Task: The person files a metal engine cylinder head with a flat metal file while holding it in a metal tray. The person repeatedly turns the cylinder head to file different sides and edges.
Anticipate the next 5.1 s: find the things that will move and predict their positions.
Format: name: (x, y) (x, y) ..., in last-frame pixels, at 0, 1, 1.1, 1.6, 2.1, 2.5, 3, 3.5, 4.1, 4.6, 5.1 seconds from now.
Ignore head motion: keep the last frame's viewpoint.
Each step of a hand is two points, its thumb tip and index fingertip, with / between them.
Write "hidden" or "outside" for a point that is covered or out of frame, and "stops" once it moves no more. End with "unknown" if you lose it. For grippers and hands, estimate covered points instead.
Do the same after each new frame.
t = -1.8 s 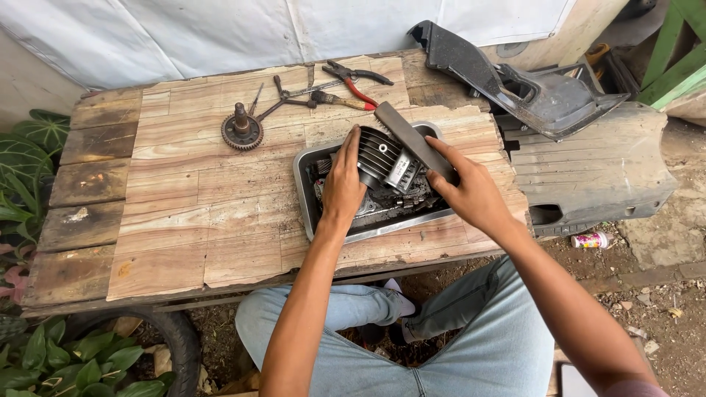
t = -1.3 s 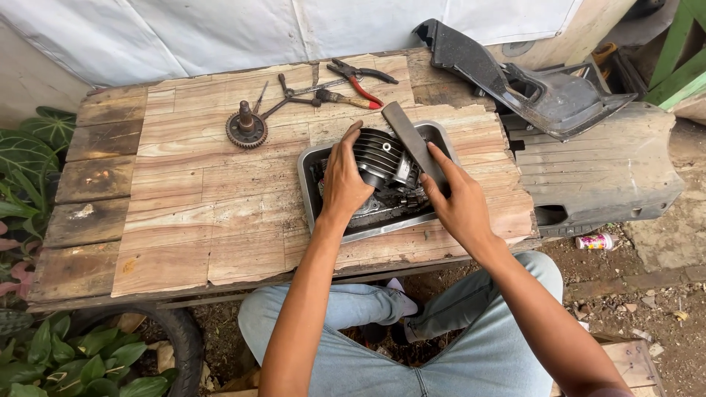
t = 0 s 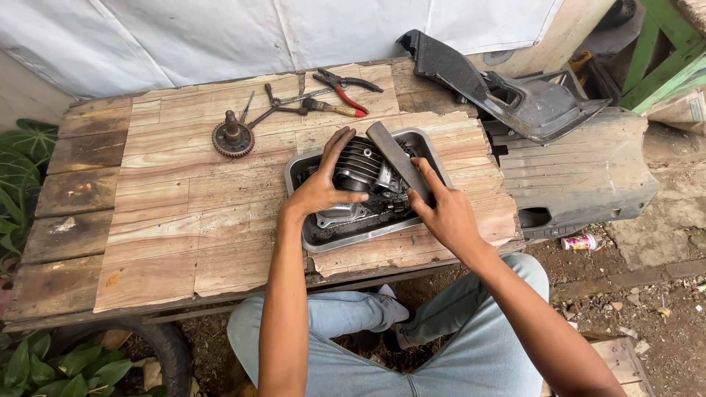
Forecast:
flat metal file: (399, 161) (393, 154) (379, 172) (387, 157) (387, 154) (388, 148) (374, 165) (385, 149) (379, 158) (373, 160) (379, 157)
left hand: (370, 199)/(356, 130) (384, 193)/(349, 129) (383, 194)/(351, 129) (382, 195)/(354, 134) (382, 187)/(351, 128) (380, 188)/(352, 128) (379, 184)/(343, 124) (373, 188)/(344, 130) (373, 186)/(350, 133) (368, 183)/(333, 123) (363, 189)/(337, 125)
right hand: (404, 195)/(408, 158) (400, 184)/(403, 149) (391, 198)/(389, 168) (402, 182)/(396, 152) (399, 180)/(394, 150) (400, 174)/(398, 143) (386, 188)/(383, 160) (392, 175)/(392, 144) (388, 182)/(386, 152) (388, 185)/(383, 159) (392, 182)/(391, 152)

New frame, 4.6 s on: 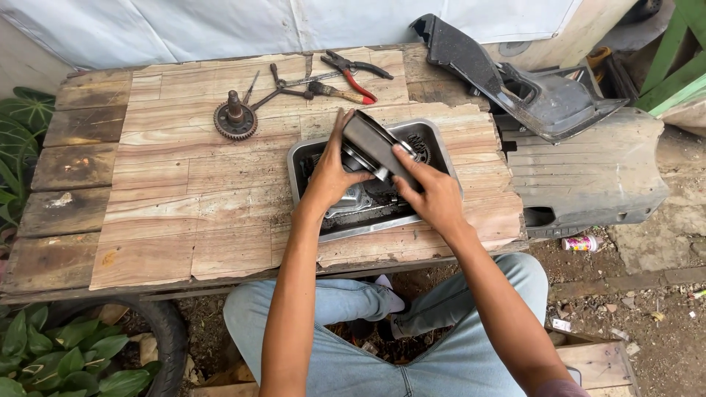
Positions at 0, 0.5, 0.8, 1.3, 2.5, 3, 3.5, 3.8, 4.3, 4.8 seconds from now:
left hand: (375, 174)/(342, 108) (369, 179)/(346, 111) (386, 188)/(350, 109) (392, 186)/(350, 118) stops
right hand: (396, 177)/(393, 150) (400, 174)/(401, 143) (403, 173)/(403, 138) (393, 184)/(391, 152) (400, 176)/(407, 150) (402, 174)/(413, 150) (399, 172)/(408, 147) (395, 178)/(414, 164) (396, 180)/(415, 169) (400, 175)/(418, 164)

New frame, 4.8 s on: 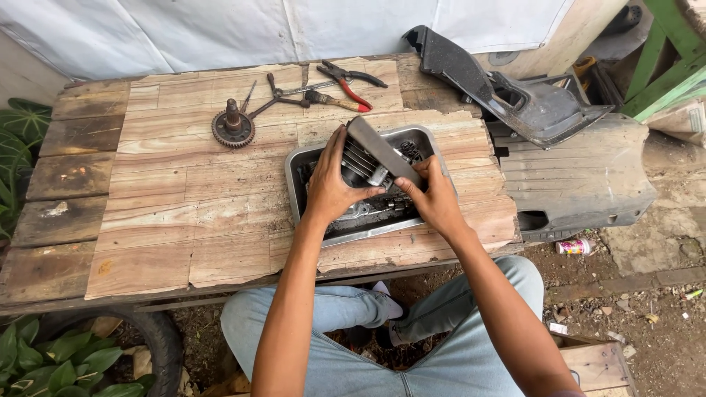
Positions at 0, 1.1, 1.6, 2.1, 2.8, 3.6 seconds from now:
flat metal file: (385, 153) (381, 163) (374, 168) (375, 168) (408, 144) (382, 167)
right hand: (394, 181)/(412, 170) (391, 187)/(411, 175) (389, 191)/(408, 177) (391, 191)/(410, 177) (410, 171)/(426, 165) (395, 189)/(413, 178)

